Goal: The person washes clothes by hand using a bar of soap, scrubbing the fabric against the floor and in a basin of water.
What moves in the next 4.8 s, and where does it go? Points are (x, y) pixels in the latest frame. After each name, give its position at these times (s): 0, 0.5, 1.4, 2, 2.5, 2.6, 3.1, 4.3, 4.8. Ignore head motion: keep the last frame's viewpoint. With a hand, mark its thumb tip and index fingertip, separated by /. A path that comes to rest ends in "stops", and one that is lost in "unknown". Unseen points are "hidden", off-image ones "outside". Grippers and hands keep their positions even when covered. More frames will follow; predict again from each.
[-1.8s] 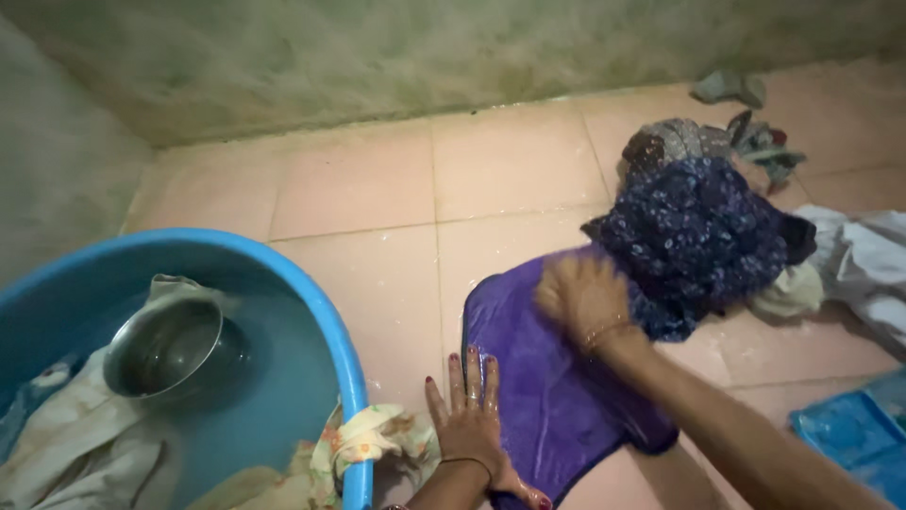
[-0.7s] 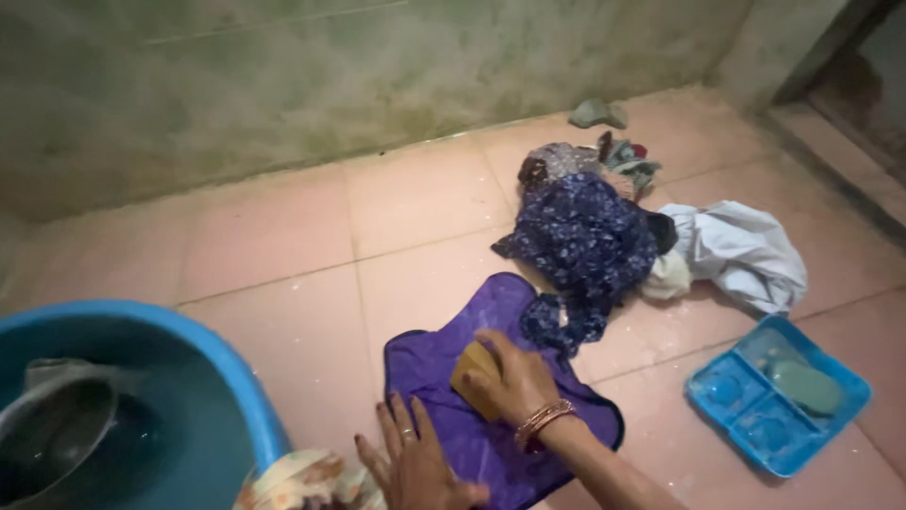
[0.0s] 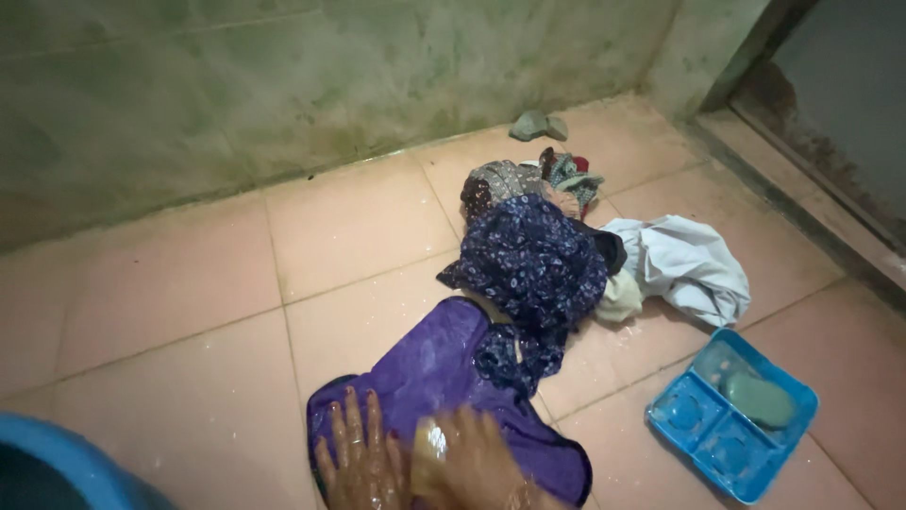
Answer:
purple and dark grey cloth: (442, 397) (430, 392) (446, 358) (433, 385) (440, 389) (430, 381) (469, 382) (432, 485) (460, 454)
yellow-brown soap bar: (432, 450) (455, 347) (513, 301) (485, 321) (495, 320) (496, 321) (503, 367) (563, 467) (476, 430)
left hand: (391, 434)/(366, 390) (441, 440)/(420, 374) (450, 389)/(410, 346) (482, 410)/(453, 352) (442, 386)/(405, 345) (414, 364)/(362, 337) (436, 335)/(445, 335) (483, 356)/(464, 322) (466, 475)/(436, 400)
right hand: (439, 455)/(435, 408) (455, 384)/(450, 335) (488, 353)/(473, 325) (475, 372)/(460, 330) (484, 372)/(471, 329) (486, 373)/(471, 330) (465, 385)/(461, 344) (520, 379)/(509, 346) (471, 418)/(471, 364)

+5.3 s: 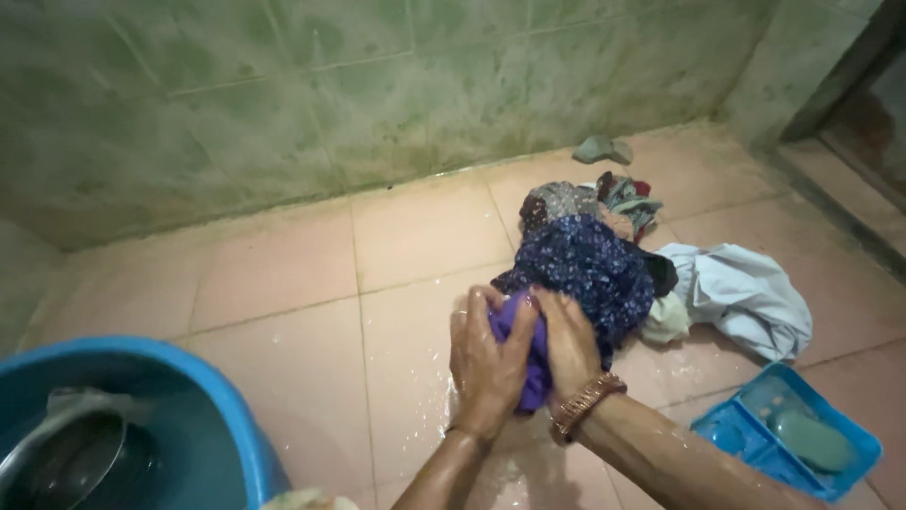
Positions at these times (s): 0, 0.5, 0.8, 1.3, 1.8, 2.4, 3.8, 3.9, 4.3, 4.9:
purple and dark grey cloth: (524, 347) (542, 340) (539, 312) (537, 320) (533, 346) (519, 360) (443, 385) (442, 382) (430, 374) (439, 380)
yellow-brown soap bar: (543, 381) (582, 390) (626, 400) (626, 400) (626, 400) (626, 400) (548, 353) (542, 356) (520, 337) (492, 313)
left hand: (527, 308)/(508, 317) (514, 291)/(519, 302) (537, 301)/(509, 262) (541, 293)/(532, 311) (506, 309)/(499, 293) (458, 331)/(452, 310) (491, 451)/(474, 394) (494, 469)/(480, 407) (496, 475)/(418, 385) (512, 470)/(422, 386)
right hand: (536, 294)/(525, 302) (548, 266)/(541, 286) (544, 281)/(537, 284) (563, 267)/(548, 276) (546, 327)/(536, 308) (590, 285)/(575, 279) (545, 381)/(531, 349) (541, 384)/(532, 350) (485, 443)/(480, 425) (473, 353)/(478, 326)

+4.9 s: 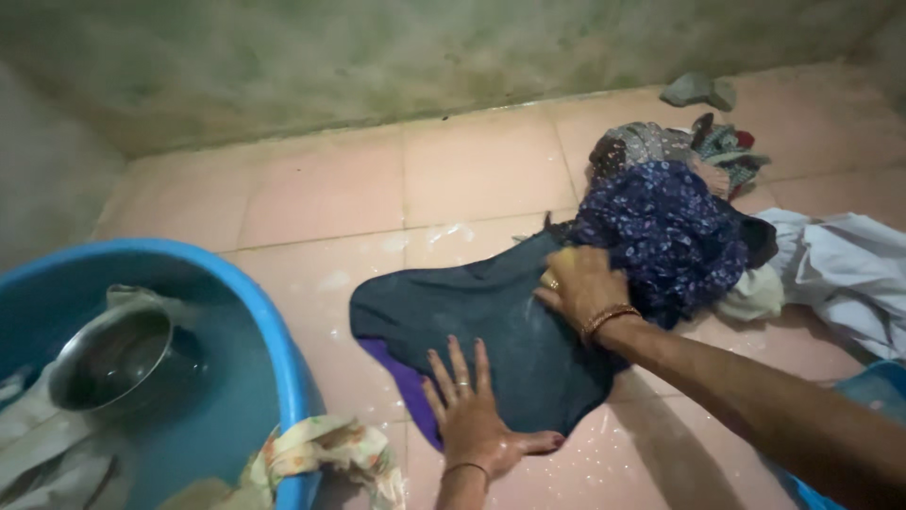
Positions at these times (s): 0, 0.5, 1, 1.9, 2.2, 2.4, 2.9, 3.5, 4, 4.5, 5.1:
purple and dark grey cloth: (488, 337) (482, 354) (508, 347) (554, 371) (515, 371) (479, 380) (525, 400) (495, 395) (523, 375) (420, 392) (501, 393)
yellow-brown soap bar: (559, 269) (529, 304) hidden hidden hidden (553, 385) stops
left hand: (561, 447)/(469, 340) (507, 398)/(471, 366) (489, 375)/(441, 340) (503, 334)/(535, 336) (480, 344)/(501, 359) (486, 376)/(447, 363) (490, 356)/(508, 381) (486, 313)/(518, 302) (543, 360)/(518, 355) (341, 375)/(321, 379) (539, 320)/(554, 314)
right hand: (529, 312)/(538, 282) (514, 323)/(530, 296) (574, 308)/(588, 284) (521, 284)/(532, 321) (500, 363)/(514, 384) (515, 389)/(521, 355) (488, 332)/(481, 346) (478, 411)/(481, 373) (477, 302)/(483, 339) (478, 273)/(461, 299) (529, 372)/(517, 304)

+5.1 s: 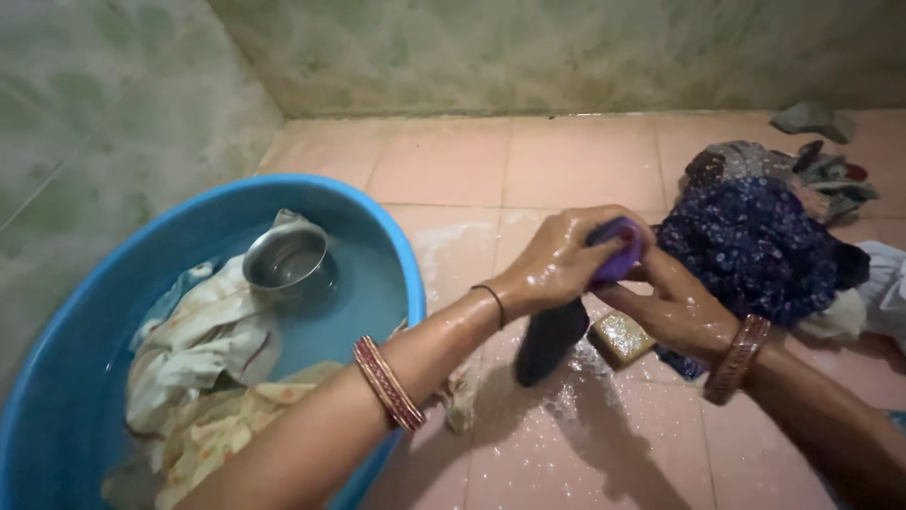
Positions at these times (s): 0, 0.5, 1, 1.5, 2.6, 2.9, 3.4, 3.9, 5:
purple and dark grey cloth: (578, 297) (588, 276) (572, 279) (563, 246) (538, 334) (580, 317) (586, 260) (593, 299) (563, 260)
left hand: (623, 236)/(634, 237) (555, 188)/(554, 186) (568, 221)/(570, 210) (581, 293)/(558, 204) (574, 353)/(557, 347) (572, 292)/(566, 297) (564, 270)/(566, 247) (564, 273)/(564, 262) (583, 216)/(564, 201)
right hand: (601, 290)/(600, 241) (620, 266)/(623, 263) (610, 217)/(588, 227) (570, 173)/(551, 208) (566, 316)/(560, 280) (566, 339)/(576, 342) (579, 300)/(588, 245) (605, 271)/(586, 277) (637, 191)/(662, 202)

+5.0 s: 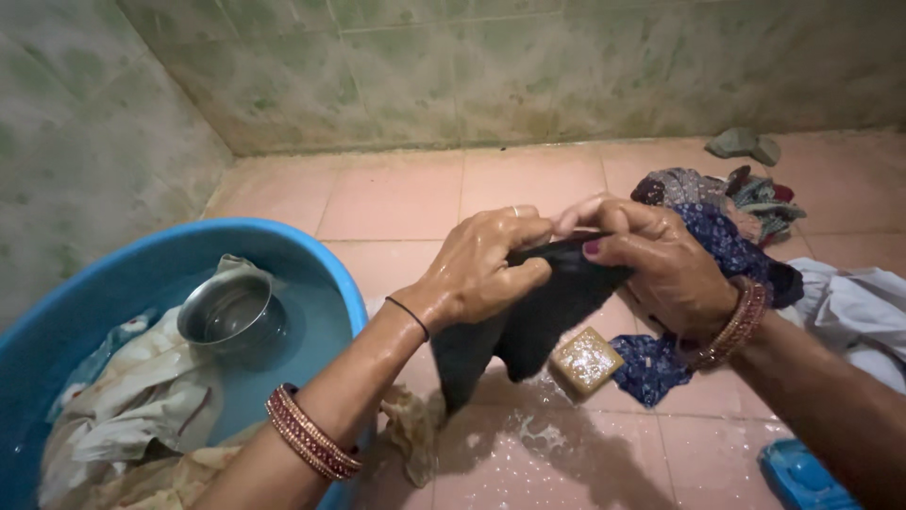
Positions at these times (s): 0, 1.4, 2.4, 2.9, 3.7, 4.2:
purple and dark grey cloth: (524, 312) (528, 331) (514, 347) (522, 326) (545, 347) (529, 357)
yellow-brown soap bar: (585, 361) (585, 361) (526, 336) (509, 328) (566, 335) (604, 340)
left hand: (539, 266)/(519, 250) (493, 361)/(486, 366) (563, 470)/(536, 405) (570, 463)/(483, 354) (569, 466)/(491, 354) (513, 357)/(490, 324)
right hand: (590, 239)/(614, 249) (601, 345)/(610, 296) (534, 376)/(523, 329) (518, 345)/(509, 318) (599, 296)/(605, 281) (551, 344)/(544, 334)

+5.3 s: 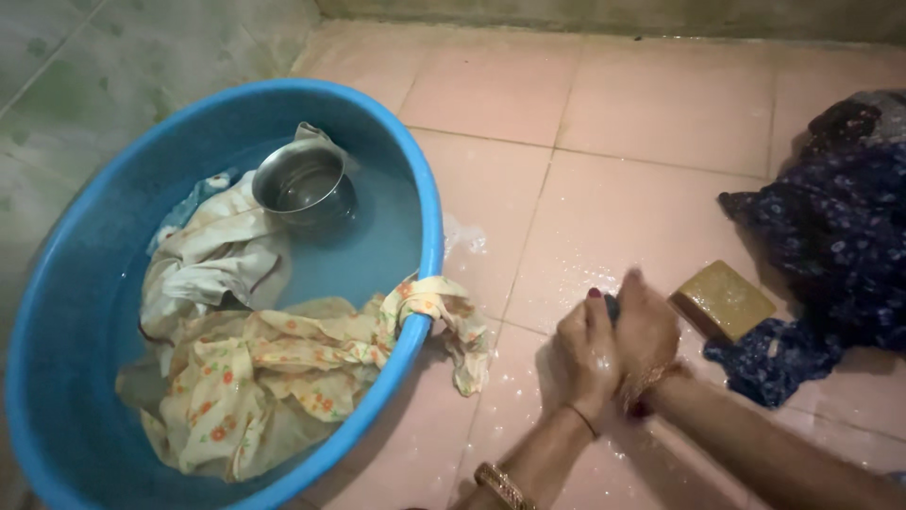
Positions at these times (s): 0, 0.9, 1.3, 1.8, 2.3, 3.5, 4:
purple and dark grey cloth: (612, 319) (602, 312) (665, 242) (894, 189) outside hidden hidden
cream cloth with orange flowers: (269, 380) (269, 380) (269, 380) (269, 380) (269, 380) (277, 357) (275, 196)
left hand: (600, 299)/(609, 331) (575, 267)/(621, 281) (636, 222)/(647, 250) (873, 175)/(818, 121) (685, 210)/(671, 170) (340, 353)/(339, 349) (287, 265)/(286, 234)
right hand: (626, 280)/(616, 306) (573, 372)/(568, 315) (657, 182)/(657, 203) outside (712, 216)/(725, 181) (352, 292)/(357, 284) (387, 108)/(391, 101)

